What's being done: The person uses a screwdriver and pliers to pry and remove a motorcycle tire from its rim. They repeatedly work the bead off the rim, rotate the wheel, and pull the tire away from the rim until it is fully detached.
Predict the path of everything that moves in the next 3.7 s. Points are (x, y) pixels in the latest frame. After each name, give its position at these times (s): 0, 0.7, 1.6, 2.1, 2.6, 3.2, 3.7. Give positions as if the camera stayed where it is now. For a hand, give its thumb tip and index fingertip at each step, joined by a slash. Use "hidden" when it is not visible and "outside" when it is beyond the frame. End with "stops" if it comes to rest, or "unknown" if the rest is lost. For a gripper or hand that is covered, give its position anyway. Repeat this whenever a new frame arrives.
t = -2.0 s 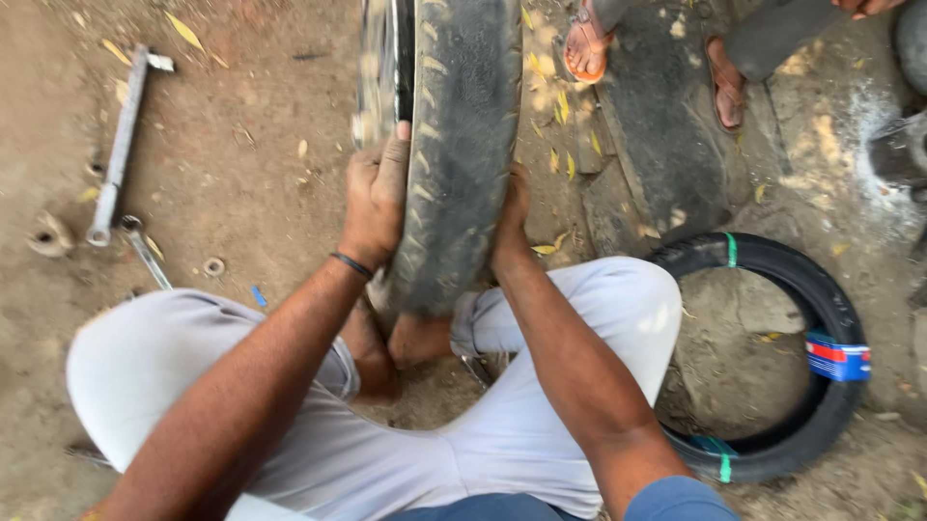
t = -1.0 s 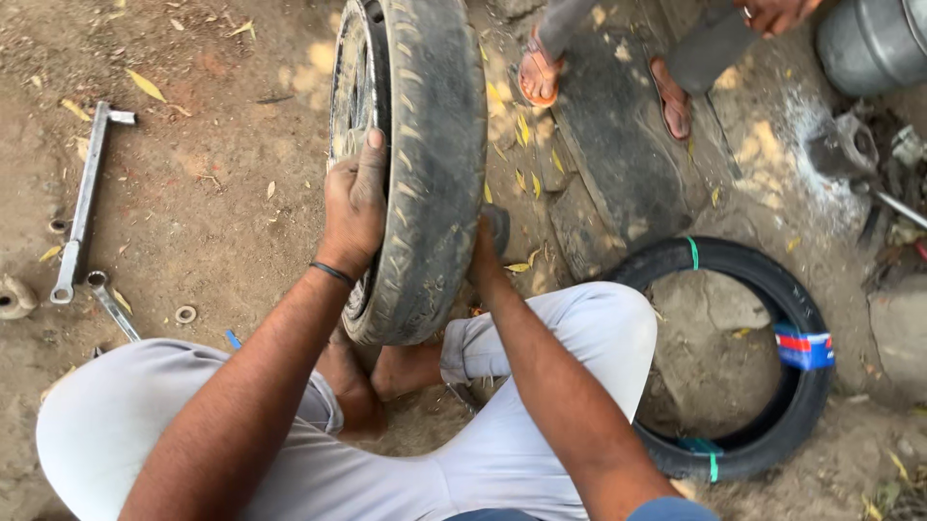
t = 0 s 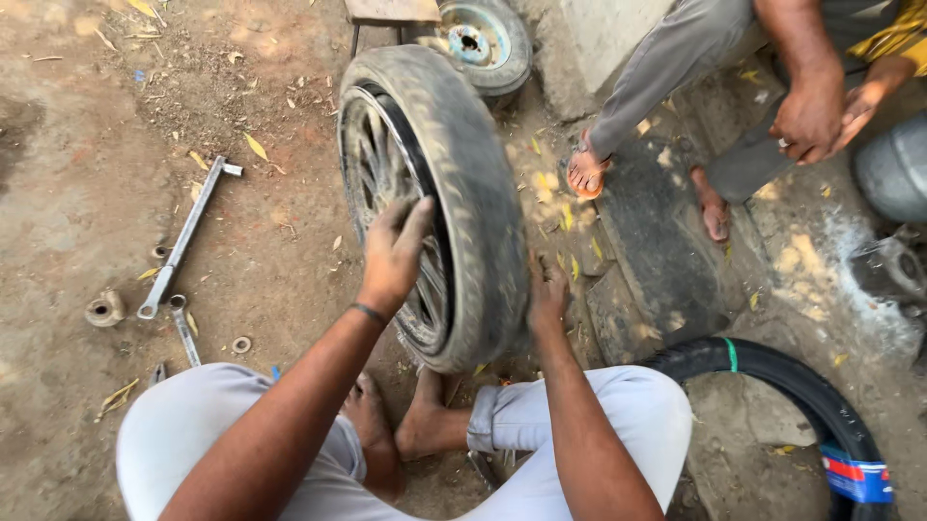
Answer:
motorcycle wheel with worn tire: (432, 205) (407, 186) (421, 241) (426, 248) (422, 255) (446, 253) (416, 255)
left hand: (420, 207)/(431, 224) (391, 250)/(420, 253) (416, 299)/(441, 295) (429, 314)/(443, 322) (416, 340)/(431, 322) (436, 290)/(456, 290) (384, 212)/(377, 224)
right hand: (526, 260)/(520, 259) (452, 295)/(473, 240) (437, 286)/(518, 219) (453, 308)/(533, 240) (451, 308)/(522, 247) (482, 283)/(548, 230) (494, 236)/(477, 229)

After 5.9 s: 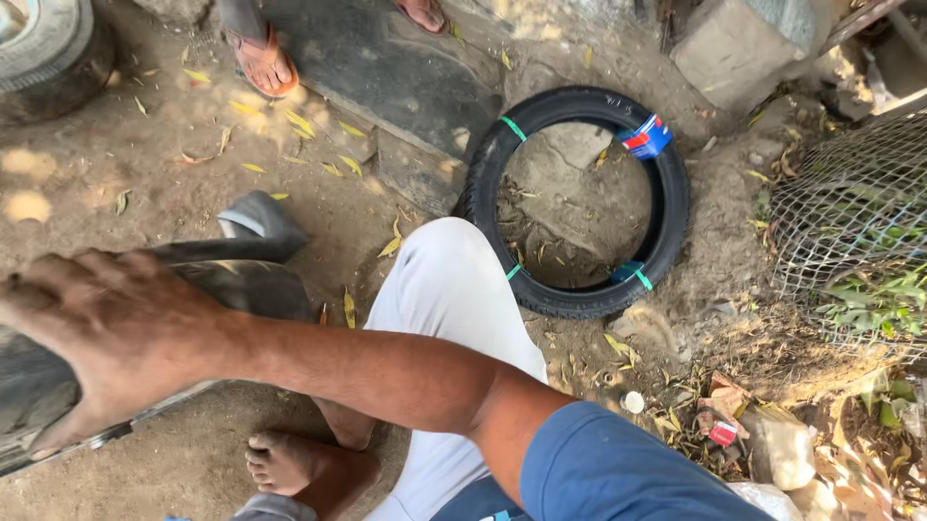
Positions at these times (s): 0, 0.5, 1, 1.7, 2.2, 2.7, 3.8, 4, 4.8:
motorcycle wheel with worn tire: (130, 355) (69, 375) (95, 383) (125, 373) (115, 343) (106, 315) (83, 345) (63, 361) outside
right hand: (48, 453)/outside (124, 401)/outside (178, 327)/(171, 279) (211, 316)/(210, 270) unknown

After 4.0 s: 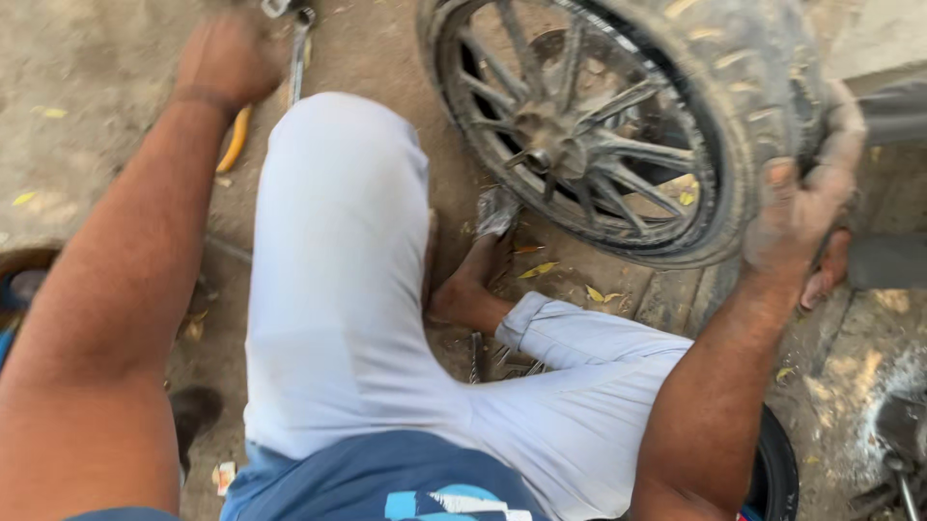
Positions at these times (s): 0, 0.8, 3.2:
motorcycle wheel with worn tire: (616, 116) (617, 85) hidden
orange-handled pliers: (235, 137) outside (631, 167)
left hand: (269, 81)/(250, 69) outside unknown
right hand: (774, 172)/(823, 96) (739, 186)/(813, 114) (642, 169)/(631, 144)

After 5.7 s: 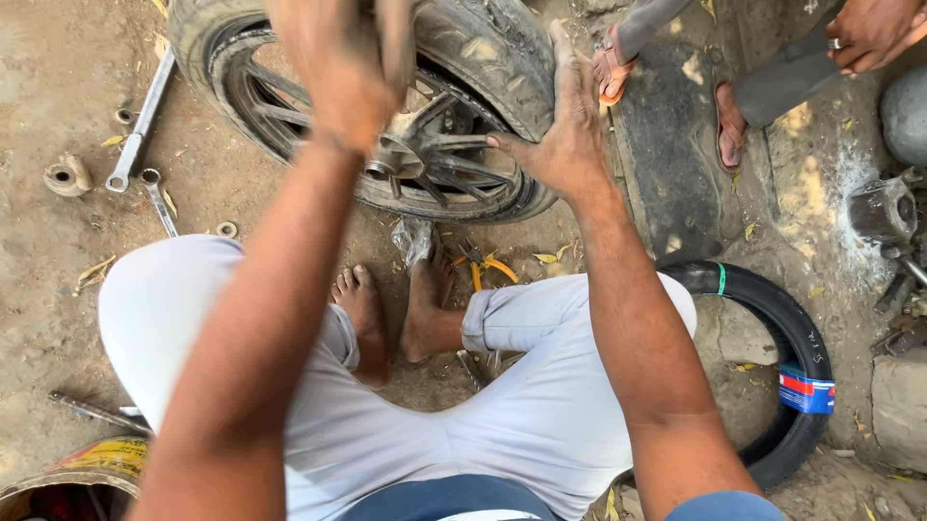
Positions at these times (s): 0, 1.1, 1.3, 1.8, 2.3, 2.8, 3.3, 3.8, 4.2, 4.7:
motorcycle wheel with worn tire: (391, 101) (393, 117) (385, 122) (383, 118) (365, 103) (362, 102) (371, 115) (368, 111) (361, 100) (361, 89)
left hand: outside (485, 158)/(504, 187) (473, 160)/(502, 178) (469, 164)/(498, 179) (475, 159)/(493, 170) (473, 164)/(497, 184) (475, 160)/(488, 183) (470, 160)/(501, 184) (473, 160)/(490, 179) (464, 156)/(491, 170)
right hand: (487, 147)/(561, 25) (489, 189)/(575, 91) (481, 189)/(567, 88) stops

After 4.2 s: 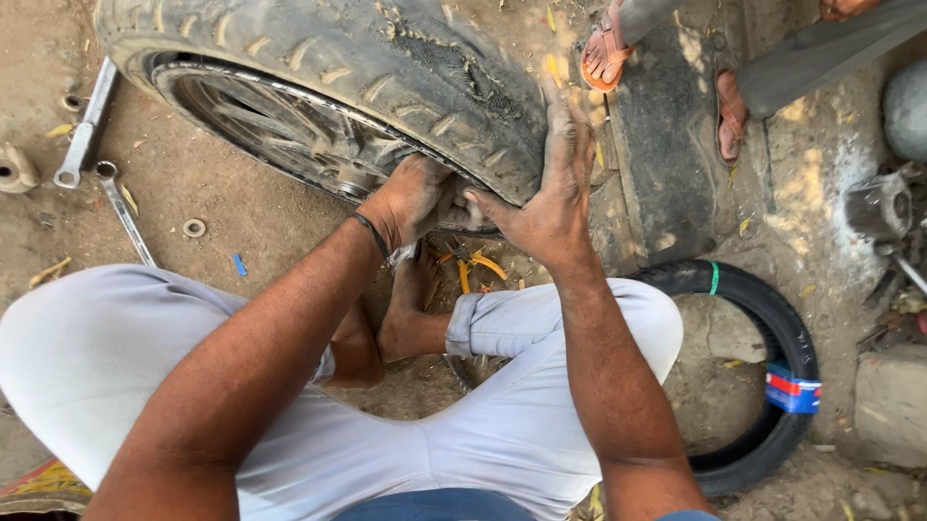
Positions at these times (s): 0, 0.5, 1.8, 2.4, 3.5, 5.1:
motorcycle wheel with worn tire: (333, 94) (332, 82) (337, 70) (338, 79) (337, 78) (382, 150)
left hand: (459, 159)/(478, 179) (449, 155)/(478, 170) (445, 151)/(472, 156) (431, 153)/(433, 176) (439, 159)/(471, 160) (444, 204)/(452, 174)

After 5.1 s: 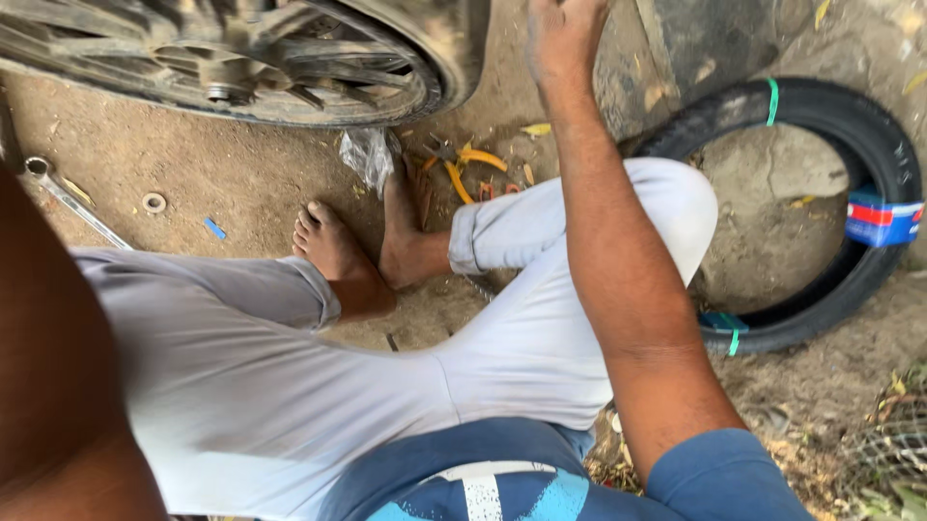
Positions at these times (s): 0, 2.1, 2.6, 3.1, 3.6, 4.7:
motorcycle wheel with worn tire: (239, 51) hidden outside outside outside outside
red-handled screwdriver-style tire lever: hidden (461, 108) (534, 99) (395, 69) (483, 103) (344, 46)

